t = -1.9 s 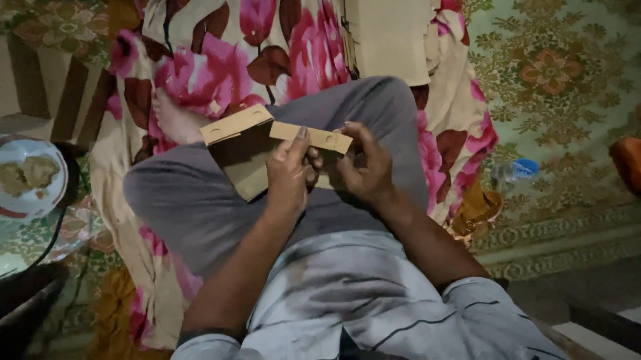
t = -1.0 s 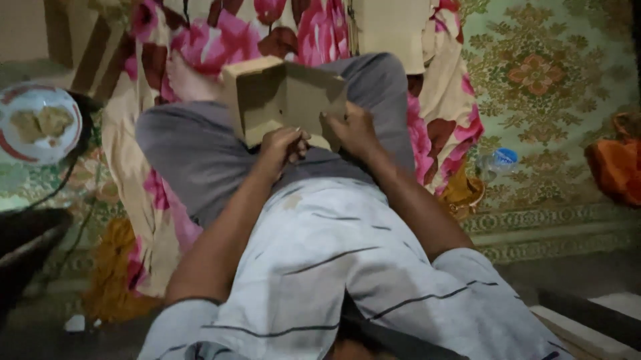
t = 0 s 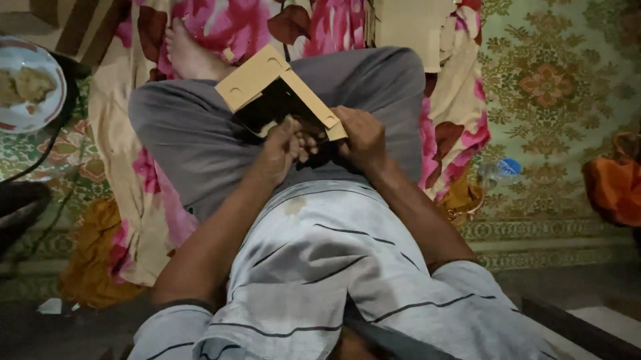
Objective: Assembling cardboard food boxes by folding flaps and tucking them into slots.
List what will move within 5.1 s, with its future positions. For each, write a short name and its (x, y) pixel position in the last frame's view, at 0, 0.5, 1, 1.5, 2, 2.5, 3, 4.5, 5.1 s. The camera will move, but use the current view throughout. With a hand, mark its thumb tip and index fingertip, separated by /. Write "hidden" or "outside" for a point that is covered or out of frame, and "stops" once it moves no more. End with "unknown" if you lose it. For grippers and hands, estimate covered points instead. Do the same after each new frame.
brown cardboard food box: (277, 97) (276, 94) (280, 89) (282, 87) (282, 85) (288, 87) (289, 80) (326, 82) (327, 84)
left hand: (293, 113)/(311, 138) (319, 111)/(318, 123) (299, 111)/(318, 132) (344, 138)/(328, 133) (326, 116)/(325, 125) (316, 120)/(321, 131) (322, 132)/(328, 142) (341, 149)/(344, 146) (329, 148)/(333, 143)
right hand: (331, 125)/(328, 108) (334, 125)/(331, 106) (331, 122)/(328, 104) (323, 131)/(330, 99) (327, 130)/(329, 106) (324, 146)/(330, 119) (324, 124)/(339, 102) (355, 132)/(359, 121) (358, 136)/(353, 142)

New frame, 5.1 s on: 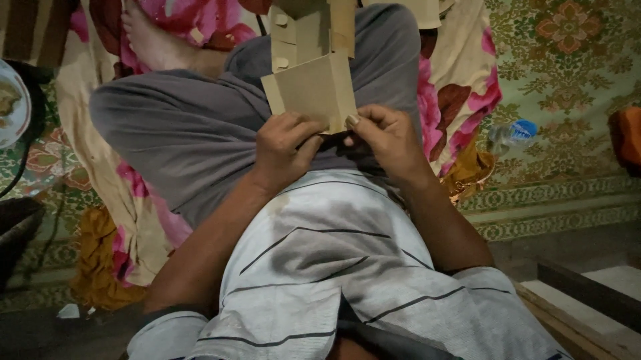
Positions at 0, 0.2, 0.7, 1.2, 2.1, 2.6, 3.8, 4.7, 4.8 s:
brown cardboard food box: (311, 60) (307, 61) (302, 65) (295, 68) (292, 71) (289, 71) (285, 73) stops
left hand: (320, 133)/(324, 128) (319, 132)/(321, 128) (317, 133)/(313, 129) (312, 134)/(310, 135) (309, 135)/(315, 138) (312, 136)/(313, 140) (301, 137)/(307, 141) stops
right hand: (352, 118)/(346, 124) (350, 120)/(345, 124) (345, 127)/(343, 130) (340, 130)/(334, 126) (333, 132)/(329, 132) (331, 134)/(326, 135) (326, 139)/(320, 136) (320, 143)/(316, 140) (319, 142)/(314, 141)

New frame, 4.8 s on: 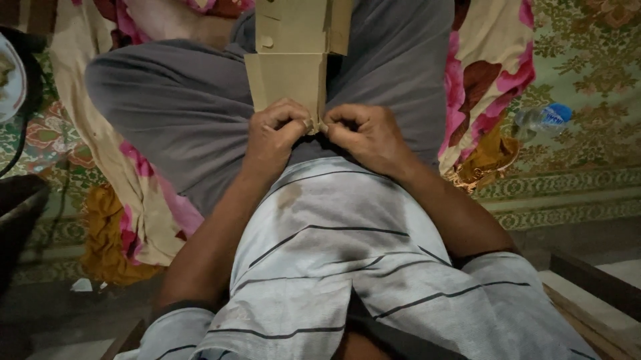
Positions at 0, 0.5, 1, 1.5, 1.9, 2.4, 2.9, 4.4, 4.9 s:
left hand: (305, 122)/(311, 127) (308, 124)/(315, 127) (299, 121)/(305, 112) (315, 127)/(315, 119) (315, 133)/(314, 114) (311, 128)/(314, 123) (307, 122)/(312, 118) (310, 120)/(316, 123) (300, 113)/(306, 119)
right hand: (330, 128)/(325, 127) (326, 128)/(322, 127) (327, 124)/(322, 123) (329, 125)/(324, 123) (336, 125)/(328, 125) (337, 121)/(330, 124) (340, 112)/(335, 116) (344, 89)/(341, 99) (348, 71)/(337, 92)

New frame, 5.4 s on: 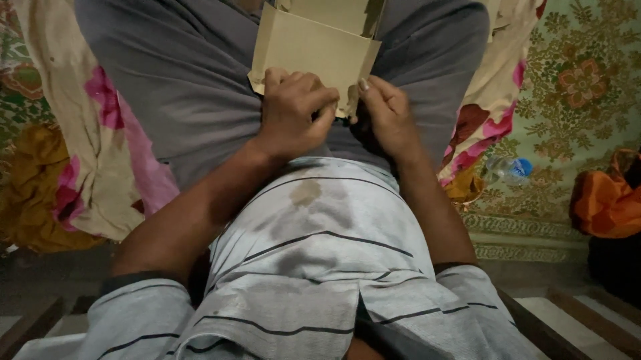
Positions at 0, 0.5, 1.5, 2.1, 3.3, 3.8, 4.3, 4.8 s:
brown cardboard food box: (320, 38) (319, 34) (314, 34) (311, 35) (311, 35) (308, 36) stops
left hand: (330, 102)/(336, 100) (332, 94)/(337, 97) (334, 106)/(341, 103) (339, 104)/(347, 103) (336, 102)/(343, 90) (342, 97)/(346, 89) (340, 90)/(345, 81) (339, 89)/(343, 87)
right hand: (364, 87)/(352, 98) (343, 111)/(363, 114) (359, 105)/(356, 111) (358, 102)/(356, 108) (367, 92)/(362, 90) (365, 92)/(360, 91) (356, 94)/(360, 87) (356, 88)/(364, 82)

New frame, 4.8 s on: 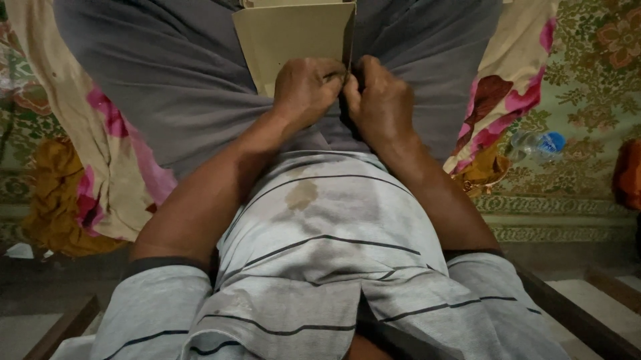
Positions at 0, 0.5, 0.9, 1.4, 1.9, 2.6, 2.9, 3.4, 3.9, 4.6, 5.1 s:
brown cardboard food box: (296, 27) (295, 27) (296, 27) (294, 27) (297, 19) (294, 16) (298, 18) (293, 15) outside (311, 68) (335, 67)
left hand: (337, 80)/(342, 78) (335, 78)/(338, 79) (336, 74)/(337, 78) (335, 75)/(338, 77) (335, 74)/(340, 73) (333, 77)/(336, 73) (266, 52)/(260, 10) (250, 36)/(246, 3) (266, 42)/(267, 18) (363, 13)/outside (250, 17)/outside
right hand: (355, 78)/(362, 72) (350, 74)/(355, 77) (353, 72)/(355, 66) (349, 77)/(355, 72) (350, 74)/(358, 77) (353, 73)/(354, 64) (361, 72)/(366, 70) (348, 67)/(360, 77) (389, 35)/(392, 43) (459, 4)/(460, 7) (396, 90)/(472, 25)

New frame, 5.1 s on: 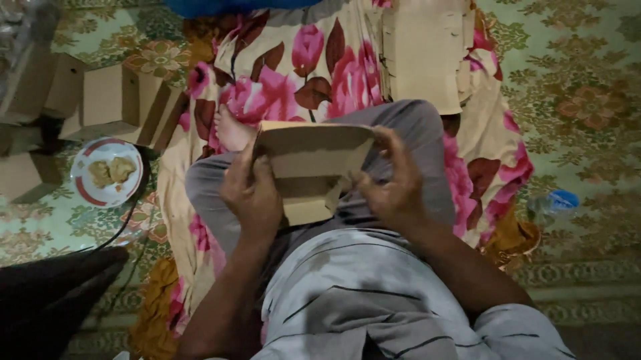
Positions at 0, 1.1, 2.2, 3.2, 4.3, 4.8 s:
brown cardboard food box: (311, 168) (314, 171) (330, 160) (328, 154) (330, 146) (326, 146)
left hand: (265, 156)/(260, 140) (331, 204)/(298, 175) (326, 190)/(335, 186) (325, 157)/(326, 153) (341, 161)/(353, 161) (340, 164)/(345, 162)
right hand: (352, 172)/(377, 130) (335, 184)/(328, 170) (331, 187)/(332, 172) (345, 134)/(339, 134) (355, 145)/(356, 146) (358, 153)/(359, 151)

